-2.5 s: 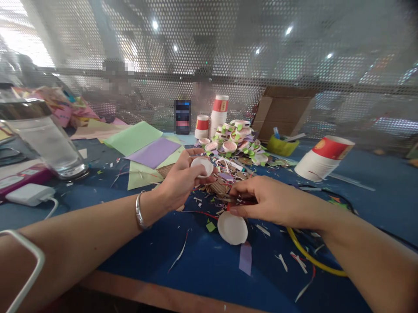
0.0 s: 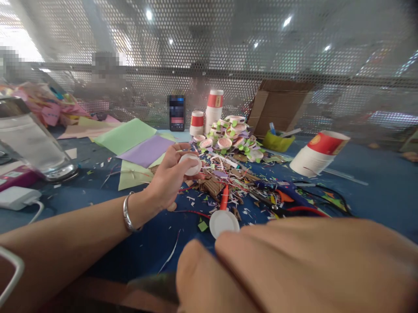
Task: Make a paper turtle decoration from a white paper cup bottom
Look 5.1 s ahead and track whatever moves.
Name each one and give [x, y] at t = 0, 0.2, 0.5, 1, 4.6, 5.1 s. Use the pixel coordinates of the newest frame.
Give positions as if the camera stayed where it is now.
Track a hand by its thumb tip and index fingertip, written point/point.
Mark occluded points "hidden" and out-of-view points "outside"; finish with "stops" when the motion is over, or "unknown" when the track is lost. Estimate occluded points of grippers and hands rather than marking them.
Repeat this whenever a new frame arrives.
small white paper cup bottom: [191, 164] [189, 166] [186, 163] [196, 152] [197, 159] [205, 163]
dark red-handled scissors: hidden [230, 216] [246, 199] hidden hidden [242, 211]
left hand: [199, 160]/[188, 147] [196, 162]/[185, 147] [195, 166]/[183, 147] [194, 144]/[196, 137] [206, 162]/[200, 149] [214, 178]/[212, 154]

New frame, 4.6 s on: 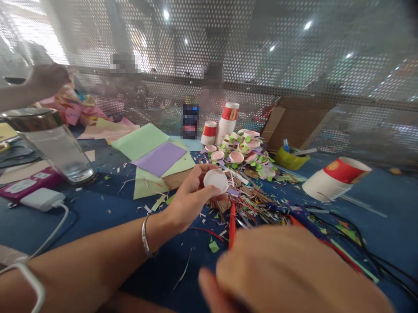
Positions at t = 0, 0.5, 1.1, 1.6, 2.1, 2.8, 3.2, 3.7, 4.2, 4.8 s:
small white paper cup bottom: [216, 182] [224, 188] [223, 188] [223, 189] [226, 189] [222, 189] [219, 189] [213, 184] [199, 188] hidden
wider white paper cup bottom: hidden hidden [231, 186] [230, 187] [232, 188] [228, 188] [232, 189] [232, 183] [207, 227] [203, 236]
left hand: [226, 189]/[218, 171] [233, 207]/[231, 179] [238, 206]/[234, 178] [238, 208]/[237, 185] [237, 212]/[237, 176] [237, 210]/[231, 179] [235, 204]/[225, 183] [227, 195]/[218, 177] [199, 199]/[201, 188] [221, 207]/[216, 196]

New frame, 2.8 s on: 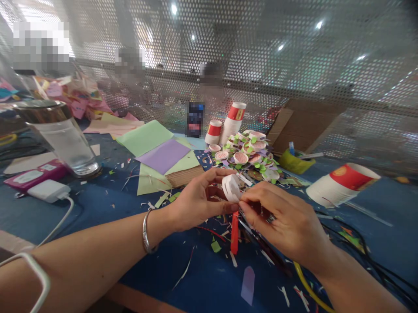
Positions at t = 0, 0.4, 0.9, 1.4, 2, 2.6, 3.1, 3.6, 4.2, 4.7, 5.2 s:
small white paper cup bottom: [228, 189] [225, 189] [219, 183] [203, 186] hidden hidden hidden hidden hidden hidden hidden
wider white paper cup bottom: [233, 188] [237, 189] [238, 182] [210, 226] [206, 234] stops
brown corrugated cardboard piece: hidden hidden hidden [223, 203] [224, 200] [220, 195] [222, 190] [222, 190] [222, 194] [223, 196] [225, 191]
left hand: [243, 210]/[237, 178] [242, 205]/[231, 183] [233, 195]/[224, 176] [204, 197]/[206, 186] [225, 206]/[219, 195] [217, 192]/[218, 187] [226, 190]/[224, 185] [222, 195]/[223, 185] [243, 197]/[231, 198] [241, 198]/[230, 197] [234, 196]/[230, 188]
right hand: [245, 205]/[242, 206] [252, 194]/[251, 199] [247, 197]/[249, 196] [221, 235]/[226, 231] [262, 182]/[260, 193] [260, 181]/[249, 184] [253, 187]/[241, 189] [249, 190]/[236, 187] [234, 204]/[219, 198] [234, 207]/[219, 194] [233, 211]/[220, 184]

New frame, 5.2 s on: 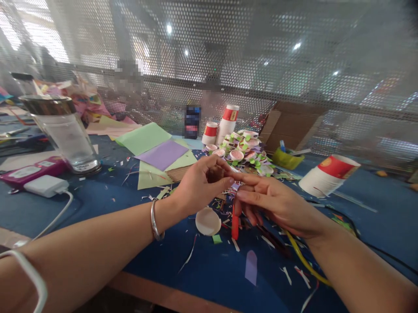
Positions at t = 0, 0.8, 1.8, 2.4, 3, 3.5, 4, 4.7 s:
brown corrugated cardboard piece: [225, 175] [212, 165] [226, 178] [221, 173] [221, 174] [228, 179] [228, 177] [237, 188]
yellow-handled scissors: [293, 242] [293, 242] [293, 242] [293, 242] [294, 241] [282, 203] [260, 200] [261, 206]
left hand: [233, 179]/[229, 174] [215, 172]/[216, 170] [230, 186]/[232, 172] [224, 172]/[220, 173] [221, 171]/[218, 174] [232, 177]/[223, 178] [233, 176]/[226, 176] [244, 187]/[232, 187]
right hand: [234, 191]/[220, 173] [253, 169]/[244, 175] [249, 179]/[253, 192] [256, 177]/[259, 187] [312, 250]/[299, 227] [278, 219]/[276, 200] [242, 208]/[245, 193] [247, 211]/[242, 202]

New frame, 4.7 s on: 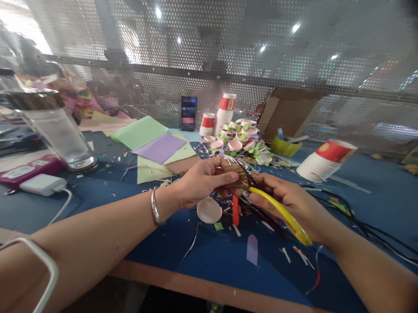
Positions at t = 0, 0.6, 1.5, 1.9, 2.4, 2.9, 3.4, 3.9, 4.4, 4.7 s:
brown corrugated cardboard piece: [236, 176] [236, 176] [235, 175] [234, 175] [231, 172] [232, 172] [233, 169] [232, 167] stops
left hand: [244, 175]/[232, 175] [246, 175]/[231, 177] [246, 177]/[240, 181] [246, 180]/[239, 183] [245, 172]/[235, 176] [246, 176]/[236, 179] [244, 174]/[239, 175] [244, 171]/[239, 172] [242, 167]/[233, 168] [243, 167]/[235, 169]
right hand: [246, 198]/[242, 189] [247, 196]/[250, 202] [247, 196]/[247, 199] [246, 197]/[252, 206] [245, 195]/[245, 196] [247, 195]/[250, 201] [247, 191]/[247, 195] [248, 190]/[246, 195] [247, 189]/[244, 192] [247, 189]/[241, 187]

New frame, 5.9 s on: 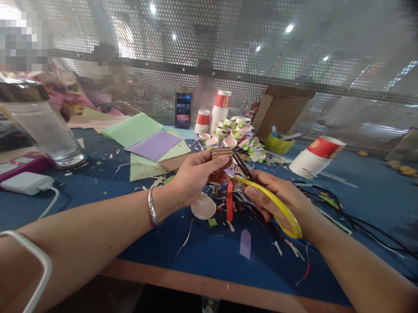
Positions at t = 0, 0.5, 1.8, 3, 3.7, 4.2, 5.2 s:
brown corrugated cardboard piece: [222, 156] [230, 168] [231, 168] [232, 171] [230, 173] stops
yellow-handled scissors: [250, 183] [253, 187] [254, 187] [255, 188] [253, 190] stops
left hand: [230, 157]/[230, 162] [241, 172]/[237, 177] [238, 167]/[232, 174] [242, 173]/[236, 180] [242, 177]/[231, 184] [242, 177]/[230, 186] [242, 182]/[225, 188]
right hand: [242, 187]/[240, 190] [241, 193]/[243, 196] [244, 188]/[242, 195] [245, 193]/[249, 202] [243, 196]/[248, 201] stops

